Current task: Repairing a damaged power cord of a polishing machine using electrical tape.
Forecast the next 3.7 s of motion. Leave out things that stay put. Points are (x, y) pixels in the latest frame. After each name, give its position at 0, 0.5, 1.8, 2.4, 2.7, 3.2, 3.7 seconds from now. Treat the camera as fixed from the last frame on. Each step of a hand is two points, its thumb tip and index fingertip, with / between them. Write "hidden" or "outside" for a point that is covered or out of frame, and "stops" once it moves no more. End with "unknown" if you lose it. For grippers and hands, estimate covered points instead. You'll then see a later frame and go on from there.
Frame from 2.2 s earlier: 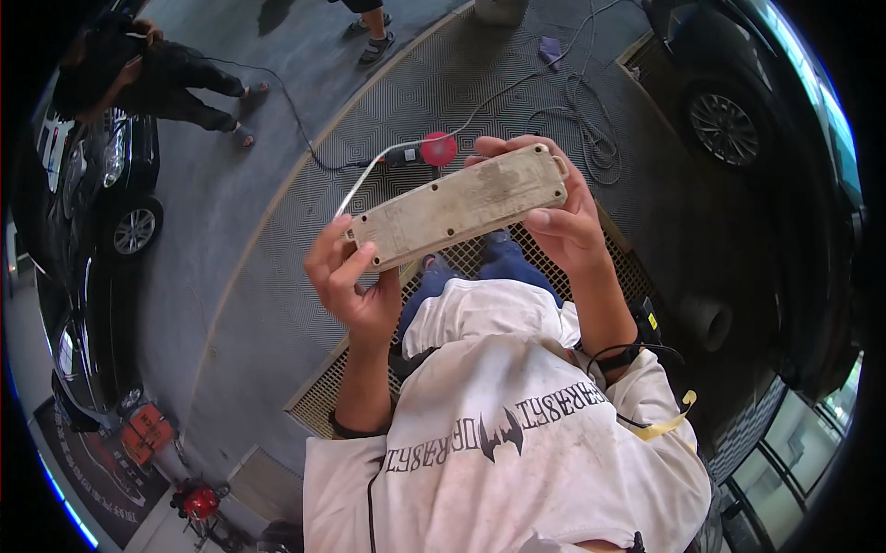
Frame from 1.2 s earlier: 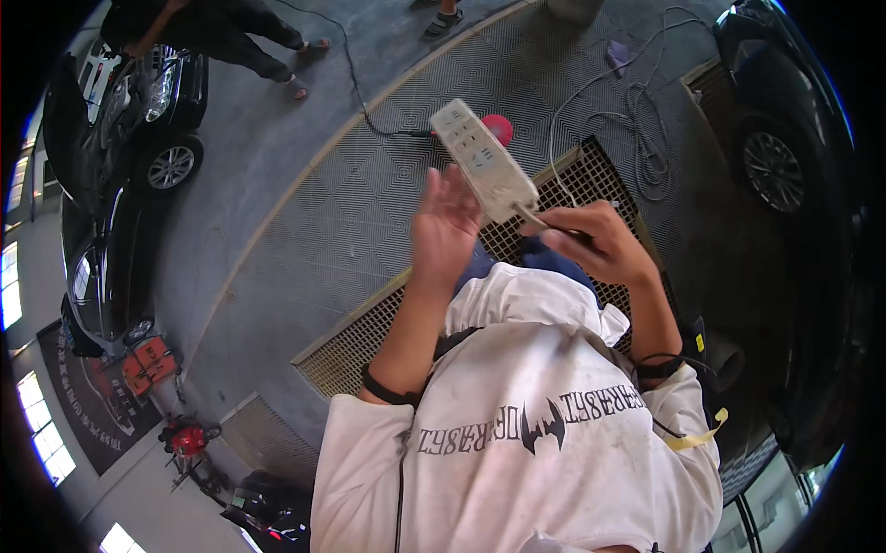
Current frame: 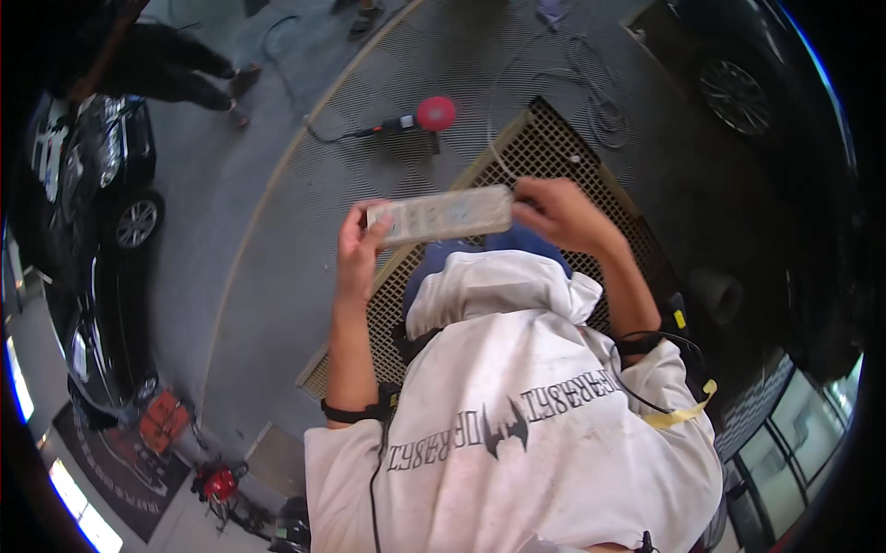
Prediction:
white power strip: (440, 214) (573, 207) (599, 139) stops
left hand: (390, 220)/(387, 205) (387, 304)/(382, 305) (429, 325)/(426, 327) (306, 114)/(306, 121) (342, 207)/(343, 216) (561, 212)/(567, 212) (641, 231)/(647, 225)
right hand: (519, 214)/(524, 206) (572, 232)/(580, 221) (528, 178)/(527, 172) (529, 100)/(529, 101) (505, 60)/(505, 61) (468, 36)/(471, 37) (454, 115)/(450, 102)

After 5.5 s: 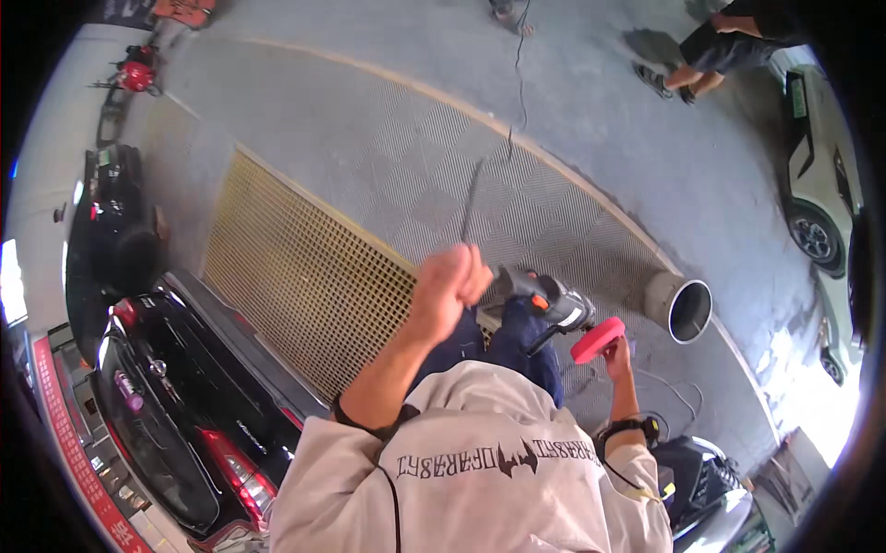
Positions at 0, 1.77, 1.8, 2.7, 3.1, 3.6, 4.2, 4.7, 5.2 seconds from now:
polishing machine with red pad: (556, 304) (388, 188) (386, 189) (430, 221) stops
black power cord: (471, 207) (403, 177) (403, 177) (460, 228) (479, 248) (501, 223) (483, 192) stops
left hand: (459, 248)/(457, 290) (379, 176)/(375, 193) (377, 176)/(372, 193) (443, 231)/(439, 235) (471, 258)/(468, 253) (493, 243)/(492, 244) (468, 197)/(471, 194) (466, 187)/(470, 191) (464, 179)/(468, 183)
right hand: (616, 337)/(611, 334) (394, 183)/(410, 177) (391, 182)/(411, 179) (458, 227)/(469, 224) (492, 251)/(489, 242) (521, 213)/(524, 217) (487, 172)/(491, 175) (470, 187)/(468, 181) (481, 176)/(480, 173)

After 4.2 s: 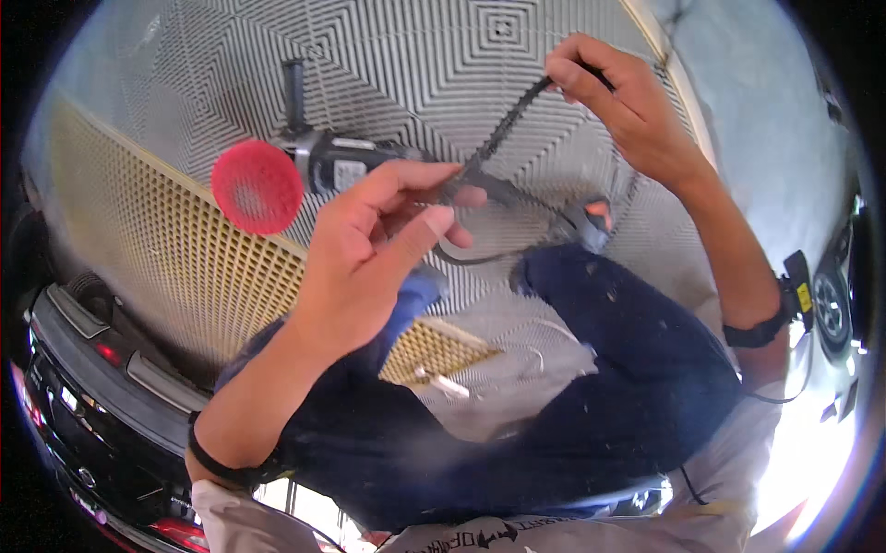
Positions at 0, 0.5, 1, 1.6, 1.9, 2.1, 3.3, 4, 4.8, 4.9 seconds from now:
black power cord: (501, 131) (454, 105) (497, 104) (447, 121) (448, 92) (441, 103) (465, 135) outside outside outside
left hand: (446, 216)/(457, 185) (434, 124)/(447, 136) (430, 114)/(454, 128) (391, 154)/(399, 120) (391, 112)/(396, 107) (397, 125)/(398, 103) (408, 169)/(400, 169) (392, 230)/(399, 213) (337, 143)/(335, 143) (372, 136)/(363, 138)
right hand: (557, 75)/(558, 82) (455, 129)/(446, 98) (536, 111)/(532, 81) (499, 130)/(488, 100) (508, 108)/(498, 95) (502, 100)/(489, 87) (508, 65)/(513, 52) outside (447, 13)/(452, 3) (466, 64)/(465, 56)

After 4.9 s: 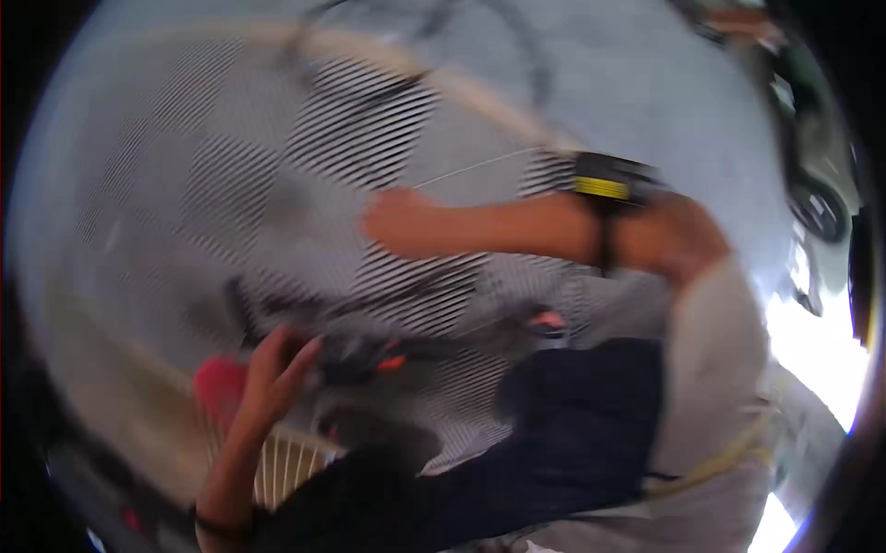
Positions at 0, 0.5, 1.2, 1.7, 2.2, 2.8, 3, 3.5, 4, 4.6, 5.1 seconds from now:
black power cord: (395, 97) (453, 251) (459, 175) (340, 249) (330, 343) (333, 331) (340, 378) (362, 457) (373, 438) (373, 447) (366, 420)
left hand: (314, 342)/(309, 343) (344, 352)/(333, 328) (348, 376)/(338, 355) (317, 338)/(303, 311) (376, 406)/(371, 344) (287, 401)/(253, 371) (306, 423)/(270, 397) (350, 476)/(296, 452) (364, 465)/(332, 430) (363, 468)/(340, 442) (350, 445)/(334, 415)
right hand: (383, 238)/(380, 230) (489, 266)/(491, 240) (410, 91)/(396, 53) (375, 241)/(373, 227) (352, 315)/(346, 305) (435, 243)/(426, 231) (409, 346)/(377, 320) (391, 450)/(374, 441) (398, 438)/(383, 432) (394, 451)/(376, 449) (376, 409)/(384, 422)

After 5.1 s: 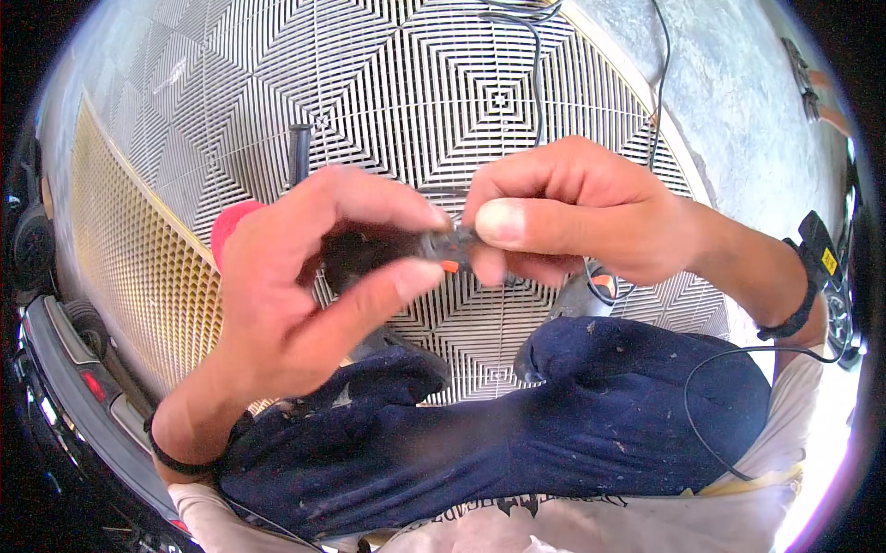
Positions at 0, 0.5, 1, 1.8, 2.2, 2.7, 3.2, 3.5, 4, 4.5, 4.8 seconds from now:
polishing machine with red pad: (249, 225) (249, 225) (249, 225) (249, 225) (249, 225) (400, 195) (336, 233) (346, 235) stops
black power cord: (464, 239) (414, 108) (414, 110) (479, 163) (479, 163) (555, 192) (599, 240) (587, 229) (554, 134) (631, 193) (640, 236)
left hand: (415, 283)/(414, 231) (171, 180)/(179, 189) (216, 94)/(238, 93) (413, 256)/(423, 212) (362, 159)/(369, 147) (525, 244)/(518, 202) (489, 273)/(487, 250) (422, 172)/(423, 141) (618, 245)/(649, 194) (358, 125)/(351, 127) (499, 247)/(504, 223)
right hand: (490, 222)/(474, 261) (603, 122)/(615, 123) (509, 163)/(520, 166) (538, 177)/(529, 151) (524, 260)/(521, 244) (566, 231)/(567, 220) (675, 249)/(676, 238) (658, 265)/(657, 252) (603, 178)/(589, 169) (651, 193)/(653, 184) (647, 266)/(653, 254)

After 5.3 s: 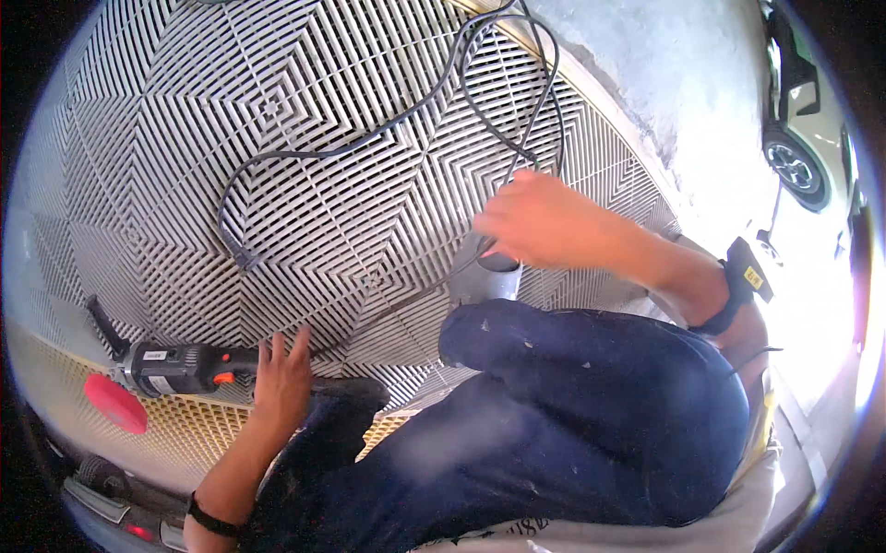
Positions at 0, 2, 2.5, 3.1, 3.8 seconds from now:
black power cord: (478, 253) (377, 194) (382, 195) (401, 197) (381, 197)
left hand: (310, 362)/(311, 341) (390, 232)/(372, 203) (391, 237)/(362, 212) (407, 242)/(401, 213) (397, 241)/(365, 202)
right hand: (489, 260)/(486, 237) (408, 251)/(400, 227) (414, 212)/(407, 198) (431, 213)/(434, 203) (402, 216)/(395, 213)

